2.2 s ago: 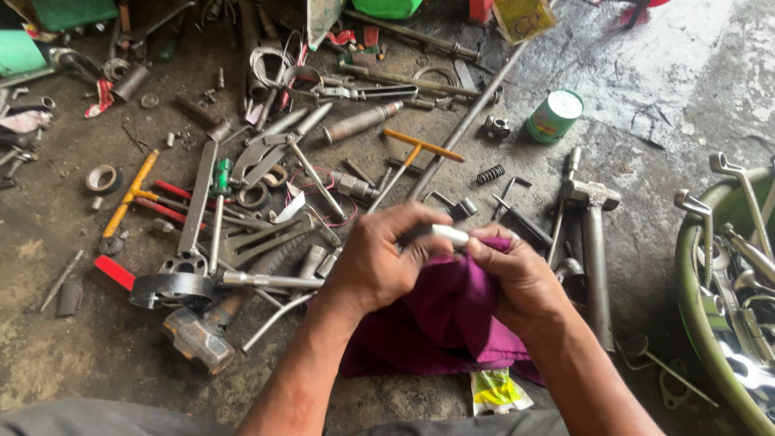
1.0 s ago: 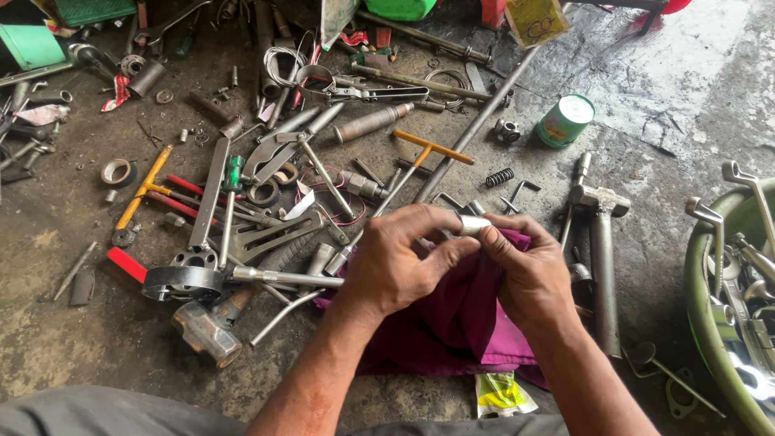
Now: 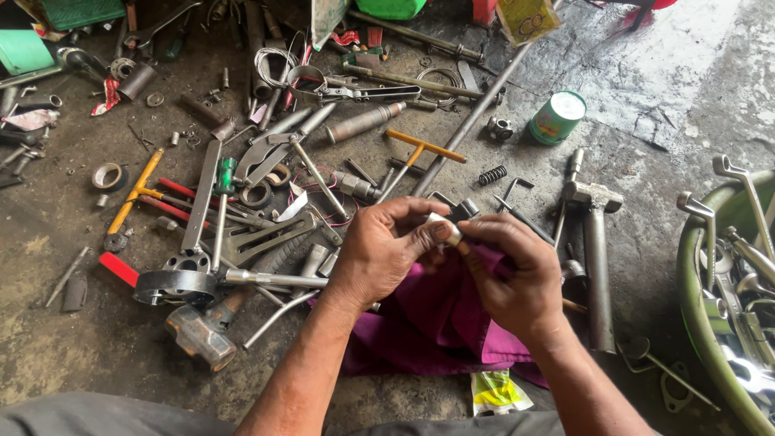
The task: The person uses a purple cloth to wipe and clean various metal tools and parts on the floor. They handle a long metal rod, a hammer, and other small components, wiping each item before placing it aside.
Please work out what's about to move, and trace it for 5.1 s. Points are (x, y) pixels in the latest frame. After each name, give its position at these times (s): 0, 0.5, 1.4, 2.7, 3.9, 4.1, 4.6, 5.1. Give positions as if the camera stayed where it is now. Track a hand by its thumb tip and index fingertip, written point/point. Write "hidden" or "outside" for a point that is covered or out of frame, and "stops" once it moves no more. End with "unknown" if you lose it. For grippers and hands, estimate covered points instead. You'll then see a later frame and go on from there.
purple cloth: (442, 315) (476, 312) (471, 307) (457, 326) (469, 295) (492, 270) (467, 287) (489, 284)
small silver socket: (444, 229) (418, 207) (402, 203) (482, 249) hidden hidden hidden hidden
left hand: (447, 227)/(449, 217) (392, 195)/(416, 198) (376, 188)/(404, 192) (482, 267)/(478, 236) (391, 192)/(354, 170) (473, 287)/(450, 259) (443, 305)/(435, 270) (438, 293)/(429, 289)
right hand: (466, 248)/(467, 231) (537, 209)/(539, 209) (531, 217)/(544, 209) (475, 237)/(476, 209) (531, 231)/(501, 229) (538, 220)/(531, 212) (500, 255)/(498, 249) (609, 200)/(588, 201)

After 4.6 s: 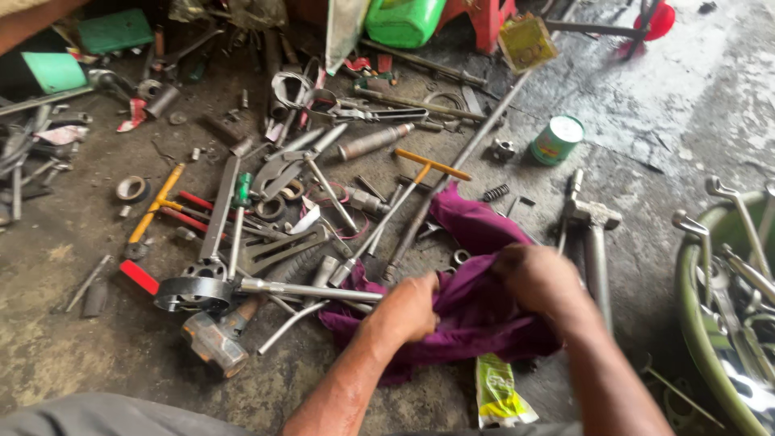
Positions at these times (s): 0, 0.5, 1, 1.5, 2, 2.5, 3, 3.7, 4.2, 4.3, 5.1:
purple cloth: (466, 297) (487, 292) (492, 315) (515, 303) (483, 309) (488, 338) (463, 352) (465, 349) (461, 360) (436, 364) (434, 363)
thick cylindrical steel tool with narrow tip: (374, 142) (374, 142) (374, 142) (381, 136) (466, 224) (524, 316) (480, 288) (480, 289) (469, 256) (445, 242) (393, 289)
left hand: (443, 315)/(436, 281) (438, 301)/(430, 298) (433, 308)/(427, 301) (375, 154)/(372, 137) (456, 231)/(447, 221) (510, 298)/(494, 326) (468, 308)/(462, 262) (459, 301)/(457, 284) (476, 314)/(468, 285) (455, 308)/(435, 260) (340, 194)/(368, 243)
right hand: (498, 266)/(495, 261) (598, 214)/(579, 215) (579, 298)/(568, 296) (621, 234)/(599, 238) (540, 262)/(536, 248) (593, 214)/(570, 212) (492, 242)/(516, 224) (525, 226)/(505, 235) (487, 246)/(460, 255) (443, 266)/(433, 290) (423, 331)/(423, 327)

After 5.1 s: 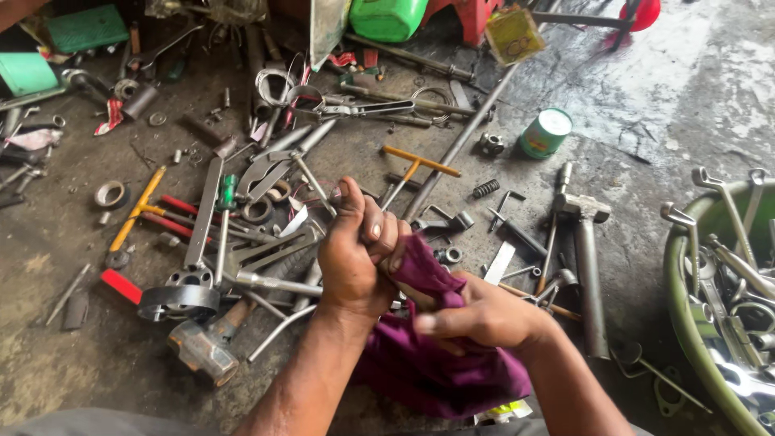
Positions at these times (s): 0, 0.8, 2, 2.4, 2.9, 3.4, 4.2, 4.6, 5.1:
purple cloth: (436, 351) (448, 317) (440, 354) (429, 349) (429, 345) (432, 357) (434, 369) (411, 331) (431, 345)
thick cylindrical steel tool with narrow tip: (400, 276) (382, 242) (421, 292) (415, 274) (409, 253) (407, 243) (405, 278) (386, 255) (398, 259)
left hand: (340, 184)/(369, 232) (316, 199)/(326, 233) (373, 194)/(386, 261) (365, 213)/(385, 248) (378, 205)/(394, 226) (386, 197)/(403, 231) (357, 197)/(374, 247) (313, 200)/(327, 239) (343, 197)/(349, 234)
right hand: (425, 320)/(424, 316) (479, 233)/(463, 210) (434, 330)/(423, 309) (436, 292)/(448, 273) (442, 278)/(456, 266) (436, 298)/(438, 286) (422, 317)/(424, 307) (476, 266)/(446, 227) (473, 243)/(456, 252)

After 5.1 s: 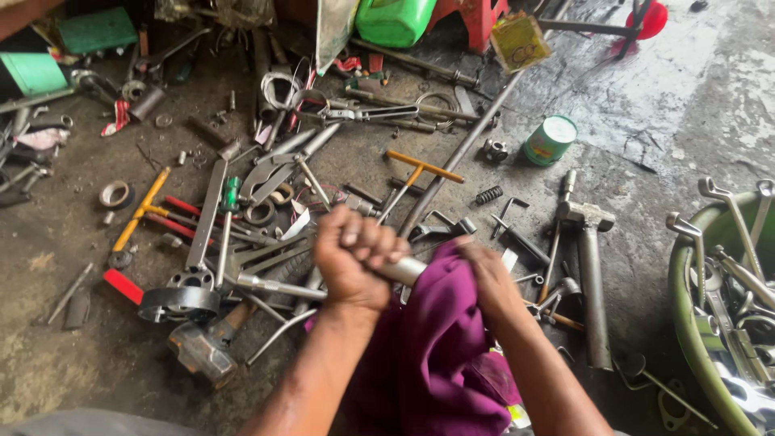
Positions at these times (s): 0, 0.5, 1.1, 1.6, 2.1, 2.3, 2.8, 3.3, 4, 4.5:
purple cloth: (430, 351) (417, 357) (455, 335) (492, 319) (456, 323) (483, 288) (466, 332) (476, 309) (468, 327) (460, 347)
thick cylindrical steel tool with narrow tip: (397, 264) (392, 257) (403, 207) (461, 327) (445, 280) (454, 314) (456, 288) (458, 262) (474, 294) (486, 262)
left hand: (341, 202)/(347, 239) (332, 204)/(341, 239) (437, 236)/(424, 238) (481, 348)/(471, 354) (460, 289)/(450, 281) (459, 300)/(450, 281) (440, 272)/(446, 256) (472, 310)/(469, 308) (477, 306)/(467, 289) (475, 283)/(474, 258)
right hand: (473, 249)/(455, 257) (444, 280)/(440, 253) (529, 221)/(512, 216) (510, 273)/(484, 258) (479, 230)/(465, 234) (503, 244)/(482, 244) (484, 229)/(470, 236) (495, 242)/(467, 246) (516, 209)/(503, 197) (486, 253)/(497, 201)

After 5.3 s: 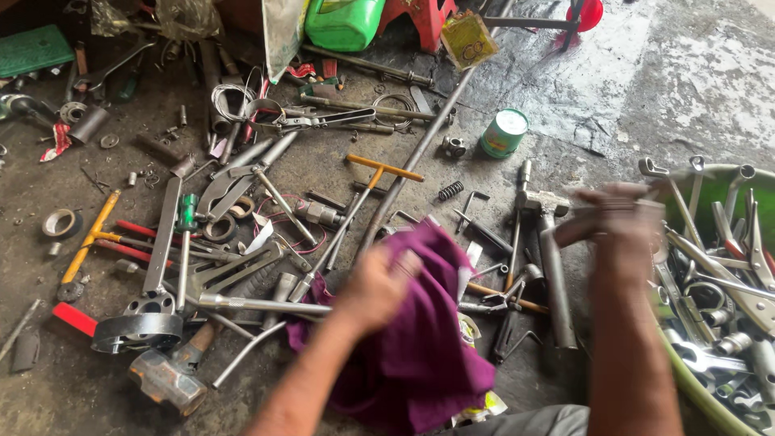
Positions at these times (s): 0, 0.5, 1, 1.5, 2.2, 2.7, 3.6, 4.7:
purple cloth: (406, 333) (409, 326) (418, 312) (390, 353) (313, 291) (350, 305) (318, 299) (319, 345)
thick cylindrical steel tool with narrow tip: (612, 223) (731, 280) (731, 280) (731, 280) (731, 280) (731, 280) hidden hidden
hammer with steel pipe handle: (552, 254) (552, 254) (552, 254) (552, 254) (548, 252) (457, 238) (350, 320) (372, 331)
left hand: (424, 262)/(417, 256) (405, 283)/(424, 262) (399, 256)/(392, 239) (407, 266)/(420, 265) (320, 246)/(340, 244) (364, 248)/(378, 239) (322, 225)/(338, 228) (357, 238)/(348, 264)
right hand: (639, 206)/(606, 216) (460, 267)/(455, 235) (515, 256)/(523, 239) (467, 359)/(428, 314) (542, 284)/(560, 285) (466, 306)/(479, 269) (382, 370)/(367, 378) (384, 424)/(369, 406)

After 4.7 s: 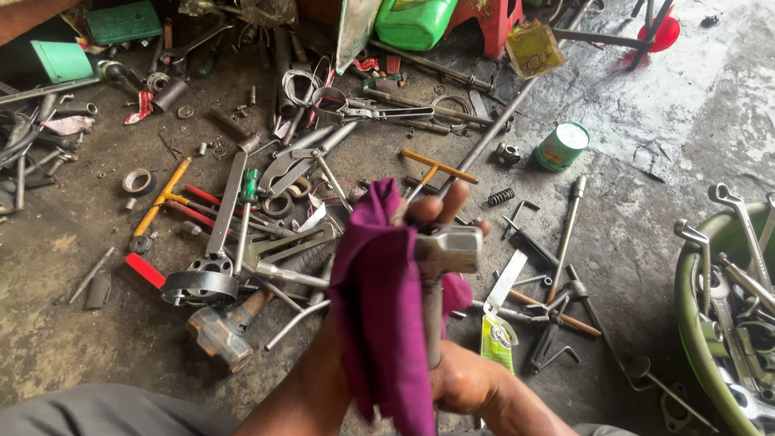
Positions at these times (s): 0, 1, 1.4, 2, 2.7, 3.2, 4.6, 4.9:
purple cloth: (385, 303) (417, 276) (448, 286) (393, 276) (362, 264) (368, 264) (362, 258) (359, 263)
hammer with steel pipe handle: (434, 297) (576, 207) (682, 199) (477, 226) (423, 303) (429, 298) (425, 255) (439, 289)
left hand: (429, 210)/(418, 234) (402, 207)/(463, 203) (398, 197)/(451, 196) (409, 228)/(419, 219) (349, 220)/(373, 205) (365, 193)/(381, 183) (383, 187)/(389, 177) (384, 207)/(387, 200)
right hand: (422, 396)/(407, 380) (518, 255)/(493, 223) (578, 233)/(587, 225) (474, 277)/(485, 255) (427, 364)/(418, 308) (449, 366)/(442, 312) (448, 299)/(437, 297) (457, 327)/(452, 304)

